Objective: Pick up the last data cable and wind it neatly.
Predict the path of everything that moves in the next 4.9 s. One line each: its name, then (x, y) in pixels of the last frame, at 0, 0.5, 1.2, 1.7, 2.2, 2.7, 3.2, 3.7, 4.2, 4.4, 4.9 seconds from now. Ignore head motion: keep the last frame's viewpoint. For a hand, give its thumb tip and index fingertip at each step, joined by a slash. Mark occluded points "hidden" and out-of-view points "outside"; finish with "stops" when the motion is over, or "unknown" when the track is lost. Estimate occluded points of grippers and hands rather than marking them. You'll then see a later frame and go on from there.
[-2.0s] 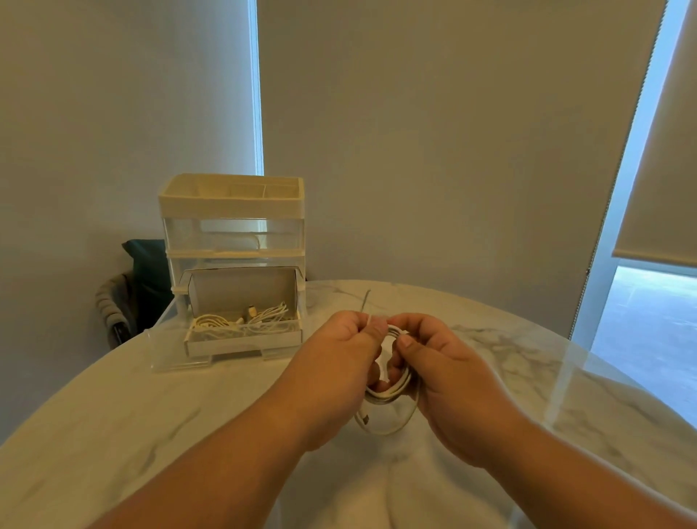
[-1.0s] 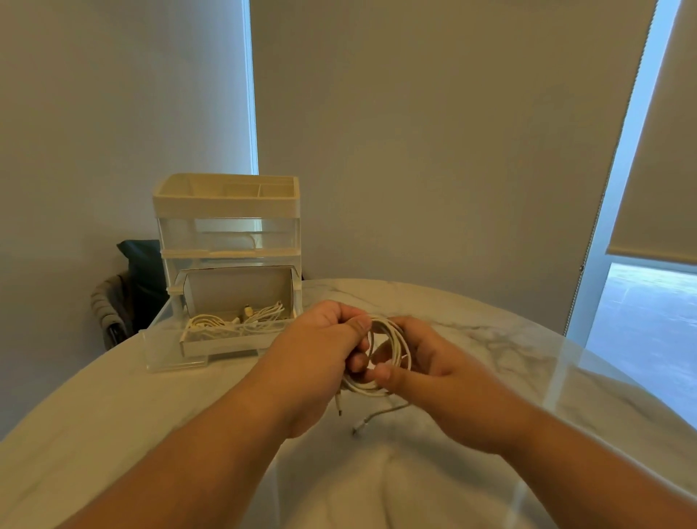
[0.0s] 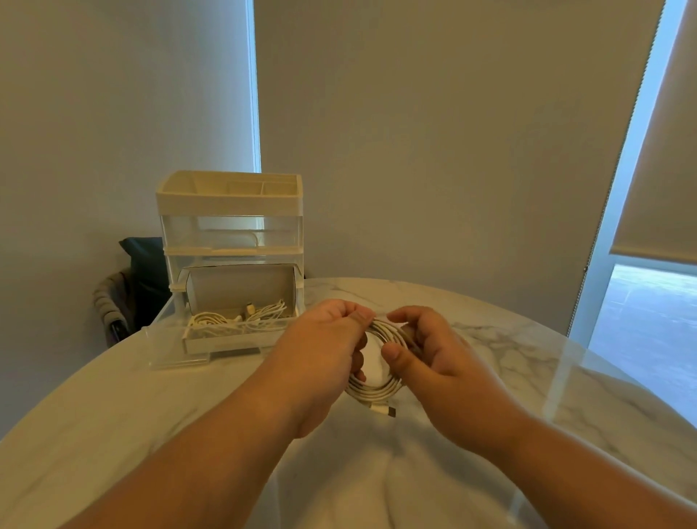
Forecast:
white data cable: (377, 362) (363, 336) (389, 368) (372, 352) (373, 349) (349, 337) (336, 322) (382, 349) (401, 365) (405, 358) (386, 328)
left hand: (363, 306)/(379, 319) (343, 287)/(368, 292) (369, 315)/(392, 322) (351, 300)/(362, 285) (349, 299)/(369, 299) (324, 300)/(338, 294) (306, 288)/(323, 289) (361, 307)/(380, 309) (380, 314)/(401, 329) (383, 318)/(402, 318) (353, 297)/(370, 292)
right hand: (378, 341)/(378, 322) (407, 351)/(391, 359) (392, 360)/(381, 340) (367, 403)/(363, 334) (355, 402)/(376, 317) (375, 346)/(371, 350) (468, 288)/(441, 305) (409, 322)/(379, 330) (442, 301)/(425, 311) (442, 307)/(445, 302) (386, 344)/(363, 337)

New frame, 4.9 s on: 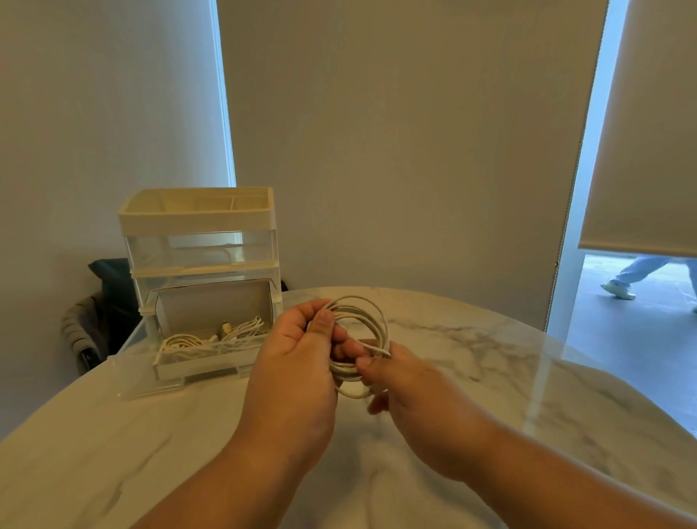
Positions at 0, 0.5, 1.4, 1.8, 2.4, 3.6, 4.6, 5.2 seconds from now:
white data cable: (358, 340) (368, 352) (369, 363) (393, 377) (381, 371) (373, 373) (381, 389) (345, 359)
left hand: (324, 310)/(341, 304) (341, 318)/(364, 316) (347, 326)/(360, 301) (385, 359)/(401, 340) (353, 365)/(383, 334) (361, 360)/(358, 317) (379, 348)/(393, 327) (324, 313)/(336, 322)
right hand: (358, 357)/(334, 352) (400, 318)/(381, 320) (414, 295)/(400, 299) (427, 309)/(432, 312) (395, 352)/(370, 334) (381, 358)/(383, 317) (382, 325)/(370, 342) (339, 348)/(345, 382)

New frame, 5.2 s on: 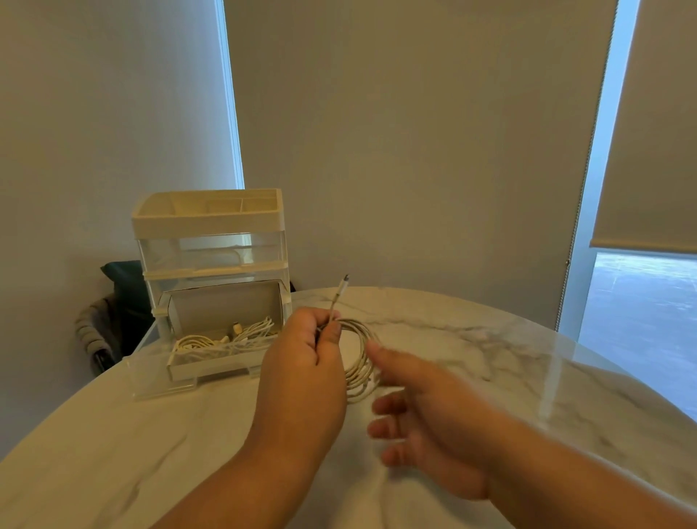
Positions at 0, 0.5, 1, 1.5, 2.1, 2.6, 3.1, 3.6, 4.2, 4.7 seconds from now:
white data cable: (358, 360) (377, 370) (386, 382) (379, 382) (373, 383) (374, 385) (377, 382) (371, 387) (368, 370) (396, 385)
left hand: (336, 314)/(348, 323) (351, 331)/(364, 340) (353, 341)/(362, 362) (347, 343)/(361, 346) (332, 329)/(350, 342) (330, 325)/(340, 337) (336, 330)/(348, 345) (333, 331)/(344, 348) (322, 323)/(338, 336) (333, 337)/(347, 337)
right hand: (352, 349)/(358, 382) (378, 374)/(355, 372) (396, 375)/(393, 392) (381, 343)/(360, 380) (377, 339)/(348, 375) (359, 353)/(339, 386) (372, 392)/(372, 357) (375, 355)/(373, 348) (414, 327)/(417, 324) (428, 330)/(423, 330)

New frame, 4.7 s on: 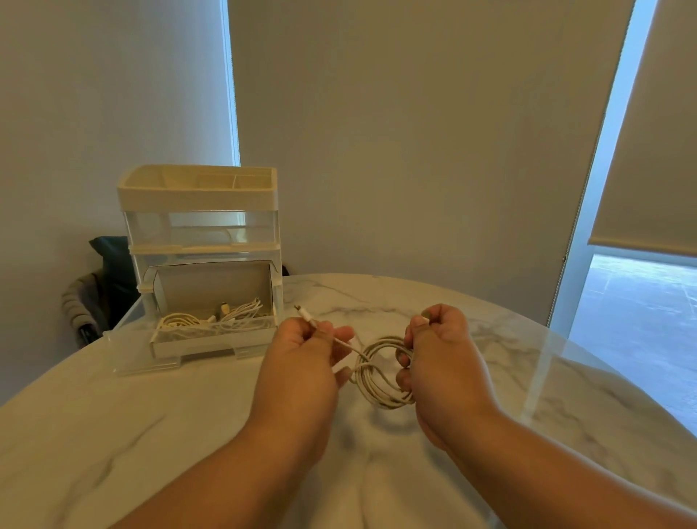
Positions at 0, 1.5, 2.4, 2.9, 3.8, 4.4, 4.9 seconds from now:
white data cable: (382, 372) (375, 379) (362, 373) (365, 372) (367, 365) stops
left hand: (321, 320)/(335, 321) (345, 350)/(318, 333) (324, 349)/(319, 348) (366, 361)/(369, 374) (362, 343)/(364, 331) (356, 331)/(362, 332) (354, 326)/(364, 323)
right hand: (418, 318)/(414, 317) (364, 333)/(361, 373) (376, 340)/(351, 330) (379, 339)/(357, 332) (376, 356)/(367, 340) (381, 336)/(372, 322) (368, 344)/(361, 335)

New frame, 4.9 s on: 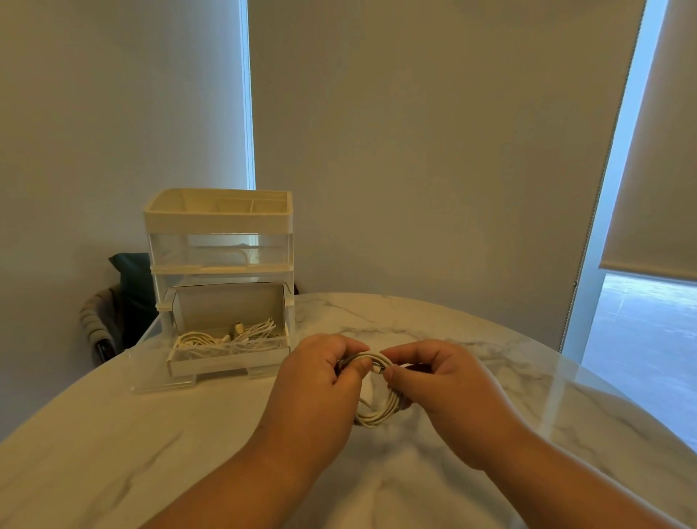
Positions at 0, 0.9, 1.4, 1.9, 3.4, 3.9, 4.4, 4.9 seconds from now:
white data cable: (375, 388) (378, 397) (377, 400) (370, 413) (363, 416) (364, 392) (376, 398) (380, 398)
left hand: (367, 351)/(377, 348) (369, 358)/(370, 365) (366, 357)/(373, 374) (356, 380)/(361, 372) (356, 367)/(337, 366) (341, 350)/(332, 361) (356, 366)/(357, 361) (370, 378)/(364, 368)
right hand: (381, 369)/(373, 360) (395, 368)/(380, 358) (387, 370)/(384, 362) (370, 381)/(360, 377) (362, 383)/(354, 369) (379, 363)/(365, 356) (381, 371)/(374, 349) (386, 366)/(371, 356)

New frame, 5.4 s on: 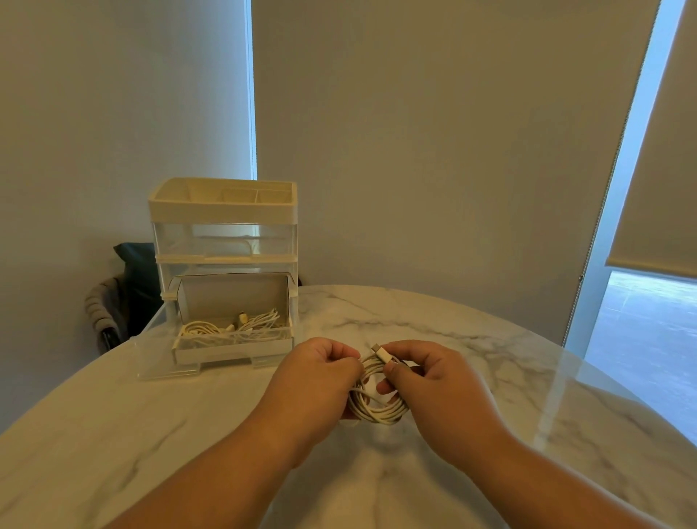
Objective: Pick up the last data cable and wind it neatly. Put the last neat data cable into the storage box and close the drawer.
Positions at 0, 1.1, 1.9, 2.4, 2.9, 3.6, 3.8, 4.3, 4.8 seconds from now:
white data cable: (379, 389) (378, 391) (383, 380) (378, 376) (376, 374) (384, 386) (384, 384) (365, 358) (348, 363)
left hand: (355, 367)/(363, 360) (375, 359)/(384, 379) (376, 358)/(381, 379) (369, 349)/(390, 364) (395, 372)/(400, 370) (378, 394)/(368, 382) (378, 382)/(374, 376) (337, 356)/(346, 347) (320, 349)/(329, 348)
right hand: (387, 361)/(374, 350) (388, 358)/(372, 342) (394, 353)/(379, 342) (387, 356)/(371, 342) (389, 359)/(367, 350) (391, 366)/(380, 348) (390, 364)/(379, 345) (381, 370)/(378, 327) (343, 400)/(359, 341)

